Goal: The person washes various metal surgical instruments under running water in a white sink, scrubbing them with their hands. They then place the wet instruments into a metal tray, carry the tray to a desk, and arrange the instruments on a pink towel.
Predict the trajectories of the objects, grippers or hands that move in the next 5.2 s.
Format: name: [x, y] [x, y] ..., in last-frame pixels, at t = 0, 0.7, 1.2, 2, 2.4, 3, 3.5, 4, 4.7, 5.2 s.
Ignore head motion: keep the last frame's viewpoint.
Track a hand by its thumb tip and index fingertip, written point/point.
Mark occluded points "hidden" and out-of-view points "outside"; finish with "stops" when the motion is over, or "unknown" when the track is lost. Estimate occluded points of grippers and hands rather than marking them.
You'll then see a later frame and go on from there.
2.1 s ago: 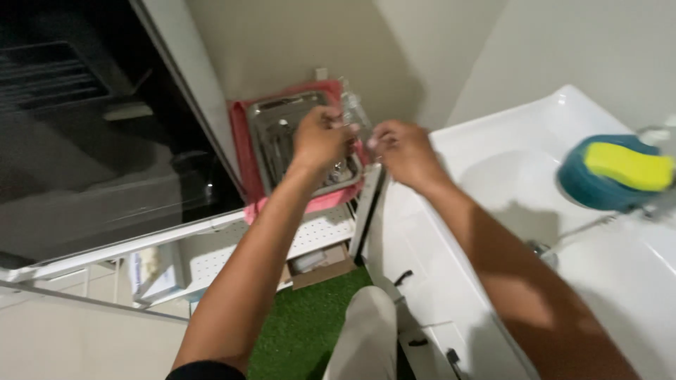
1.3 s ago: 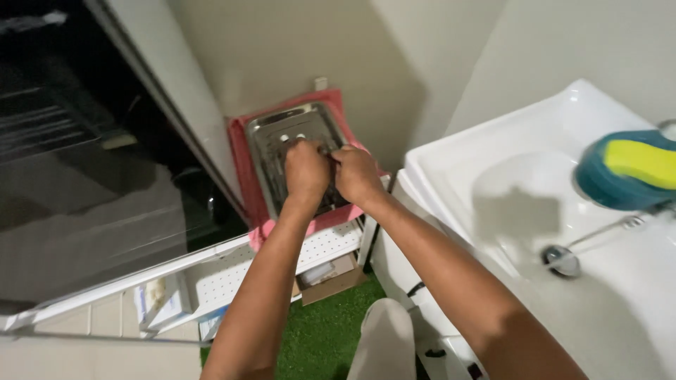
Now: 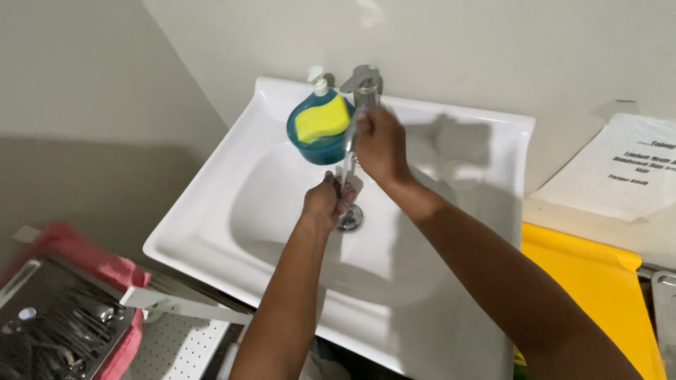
left hand: [328, 174]/[344, 179] [328, 167]/[346, 169] [316, 172]/[326, 170] [270, 157]/[294, 156] [330, 168]/[347, 169] [336, 180]/[334, 181] [318, 171]/[321, 173] [338, 202]/[328, 179] [333, 213]/[338, 199] [358, 215]/[350, 192]
right hand: [361, 118]/[358, 122] [336, 158]/[331, 174] [343, 162]/[335, 165] [317, 132]/[310, 143] [346, 163]/[345, 166] [334, 140]/[337, 141] [339, 143]/[334, 113] [361, 227]/[373, 229] [376, 242]/[375, 221] [356, 217]/[348, 184]

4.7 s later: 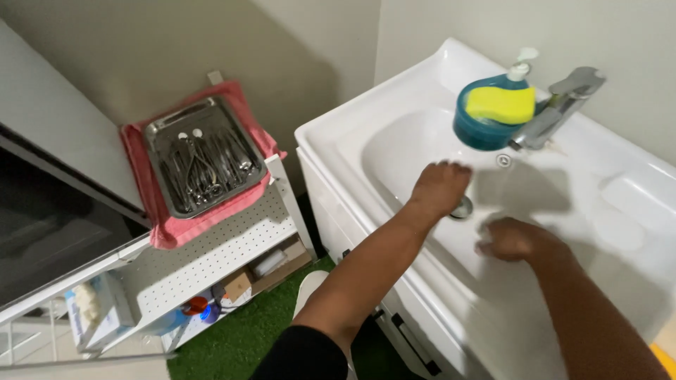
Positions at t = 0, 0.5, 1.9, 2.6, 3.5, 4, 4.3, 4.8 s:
left hand: [451, 197]/[461, 187] [480, 211]/[483, 186] [605, 200]/[640, 155] [543, 229]/[576, 181] [561, 225]/[570, 181] [411, 146]/[413, 101] [234, 137]/[212, 94] [161, 144]/[154, 147]
right hand: [476, 246]/[483, 227] [481, 210]/[487, 177] [587, 222]/[624, 176] [536, 235]/[534, 213] [549, 210]/[556, 168] [399, 152]/[390, 130] [240, 115]/[234, 100] [227, 96]/[228, 96]

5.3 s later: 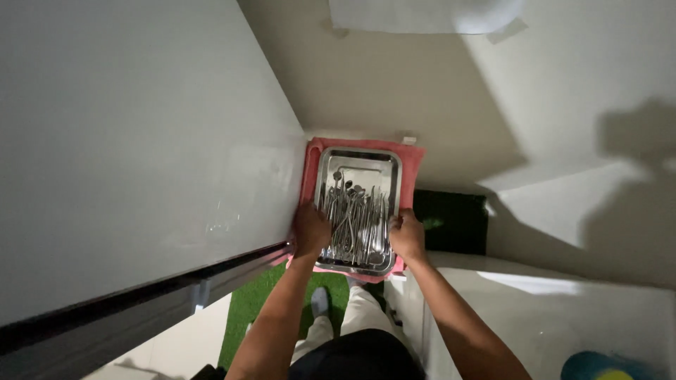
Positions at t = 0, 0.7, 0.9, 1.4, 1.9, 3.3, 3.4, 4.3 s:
stainless steel instrument tray: [357, 209] [357, 201] [366, 197] [378, 203] [413, 233] [555, 277] stops
left hand: [321, 214]/[320, 211] [324, 219]/[312, 211] [328, 218]/[316, 207] [345, 225]/[332, 212] [366, 230]/[387, 233] [535, 302]/[554, 306] [536, 302]/[554, 306] [531, 301]/[551, 302]
right hand: [397, 217]/[398, 215] [403, 206]/[404, 202] [415, 202]/[416, 199] [433, 211]/[430, 206] [470, 233]/[470, 221] [514, 332]/[599, 312] [516, 333]/[601, 313] [520, 335]/[602, 319]

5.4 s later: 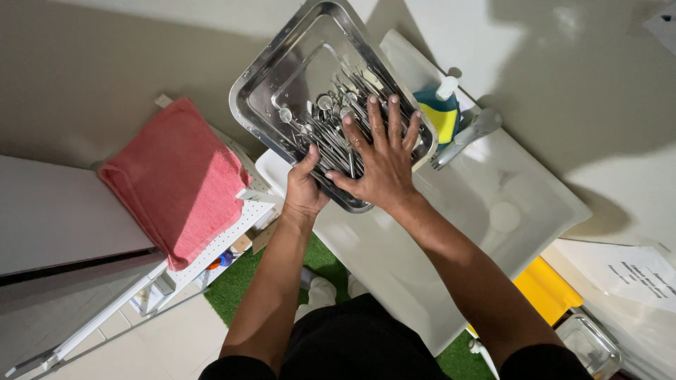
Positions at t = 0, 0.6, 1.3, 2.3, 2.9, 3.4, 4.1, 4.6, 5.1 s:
stainless steel instrument tray: [333, 103] [328, 102] [330, 99] [326, 97] [324, 98] [340, 182] [268, 266] outside outside
left hand: [312, 146]/[329, 133] [310, 152]/[327, 137] [311, 152]/[326, 135] [309, 149]/[323, 133] [307, 150]/[321, 133] [305, 191]/[327, 182] [245, 290]/[261, 280] outside outside
right hand: [328, 172]/[344, 117] [326, 176]/[342, 121] [326, 173]/[345, 118] [324, 172]/[343, 118] [322, 174]/[340, 116] [340, 205]/[335, 163] [310, 242]/[312, 236] [212, 370]/[211, 360] outside

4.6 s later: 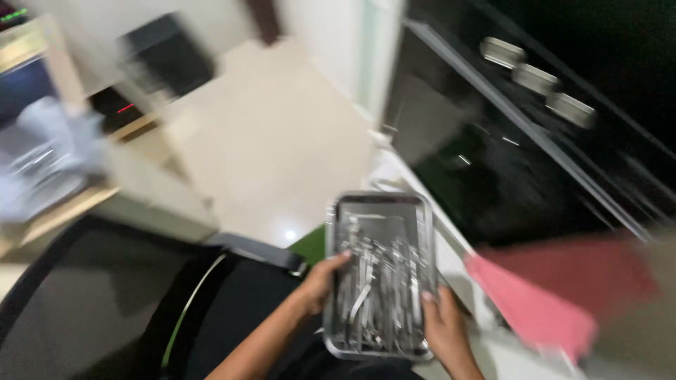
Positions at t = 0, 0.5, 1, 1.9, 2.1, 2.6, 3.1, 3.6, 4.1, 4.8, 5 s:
stainless steel instrument tray: [380, 274] [290, 252] [255, 216] [114, 165] [78, 180] [36, 193] [31, 184] [20, 141] [14, 125] outside [4, 158]
left hand: [348, 254]/[364, 265] [242, 246]/[264, 248] [204, 216]/[227, 215] [81, 184]/[107, 183] [53, 206]/[74, 198] [17, 231]/[32, 212] [14, 222]/[25, 209] outside/[19, 185] [44, 187]/[40, 187] [38, 184]/[7, 187] [18, 182]/[17, 193]
right hand: [426, 295]/[428, 290] [342, 258]/[342, 251] [303, 209]/[303, 201] [139, 135]/[143, 139] [86, 143]/[92, 147] [35, 158]/[43, 164] [23, 150]/[34, 156] [18, 110]/[30, 118] [9, 94]/[18, 101] outside outside/[10, 129]

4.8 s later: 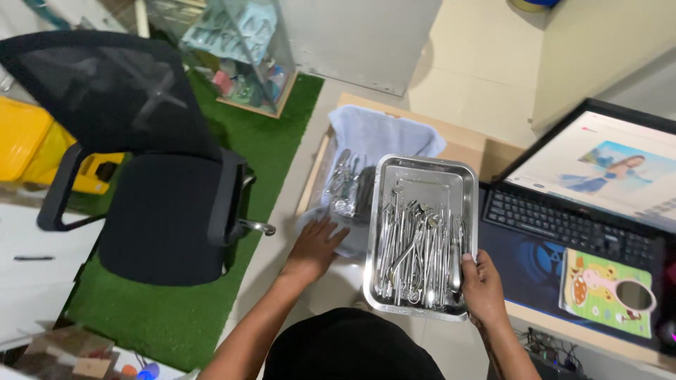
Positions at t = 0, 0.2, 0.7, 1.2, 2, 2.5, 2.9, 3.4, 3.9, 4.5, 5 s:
stainless steel instrument tray: [421, 236] [404, 235] [265, 264] [112, 349] outside outside outside outside outside [174, 309] outside
pink towel: hidden hidden outside outside outside outside outside outside outside outside [189, 321]
left hand: [336, 255]/[346, 230] [324, 254]/[325, 238] [205, 297]/[215, 276] outside outside outside outside outside outside [74, 237]/[112, 231] [222, 251]/[244, 255]
right hand: [466, 255]/[457, 257] [446, 255]/[440, 260] [318, 268]/[315, 272] [181, 306]/[183, 306] outside outside outside outside outside [204, 341]/[210, 326] outside

